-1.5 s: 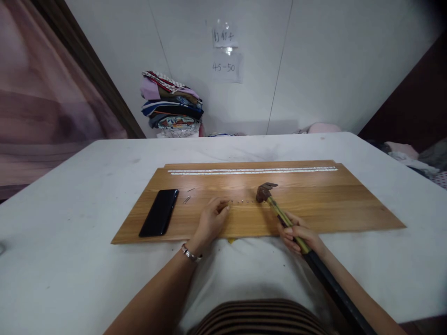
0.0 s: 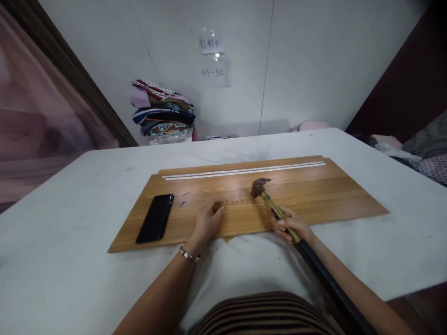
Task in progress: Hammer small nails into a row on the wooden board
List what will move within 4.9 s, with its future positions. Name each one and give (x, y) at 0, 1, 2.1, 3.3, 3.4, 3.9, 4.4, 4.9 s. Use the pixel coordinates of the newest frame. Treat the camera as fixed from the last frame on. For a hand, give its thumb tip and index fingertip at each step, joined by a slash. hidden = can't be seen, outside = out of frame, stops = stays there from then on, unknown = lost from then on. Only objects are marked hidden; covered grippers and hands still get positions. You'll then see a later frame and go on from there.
claw hammer with yellow and black handle: (294, 236) (288, 232) (292, 235) (296, 236) (297, 236) (301, 233) (304, 232) (306, 232)
small metal nail: (185, 194) (185, 194) (185, 194) hidden hidden hidden (245, 194) (254, 189)
left hand: (222, 207)/(224, 203) (223, 210)/(226, 204) (223, 209)/(226, 204) (181, 196)/(184, 197) (182, 195)/(184, 197) (181, 195)/(183, 196) (239, 192)/(240, 196) (254, 197)/(249, 203)
right hand: (278, 223)/(272, 213) (276, 224)/(277, 225) (278, 224)/(273, 217) (280, 223)/(273, 213) (282, 223)/(275, 214) (285, 219)/(277, 206) (288, 216)/(277, 199) (291, 217)/(284, 208)

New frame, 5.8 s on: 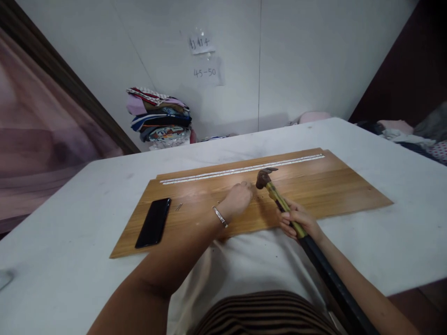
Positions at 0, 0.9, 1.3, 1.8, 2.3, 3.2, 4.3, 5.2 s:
small metal nail: (254, 187) (254, 187) (254, 188) (256, 189) (256, 192) (253, 198) stops
left hand: (250, 195)/(249, 199) (250, 193)/(250, 198) (250, 195)/(250, 199) (254, 195)/(253, 199) (254, 194)/(254, 197) (247, 216)/(246, 219) stops
right hand: (281, 215)/(271, 197) (282, 215)/(272, 200) (281, 215)/(273, 201) (282, 216)/(274, 203) (282, 215)/(274, 201) (276, 221)/(272, 212) (277, 222)/(269, 209) (276, 222)/(271, 213)

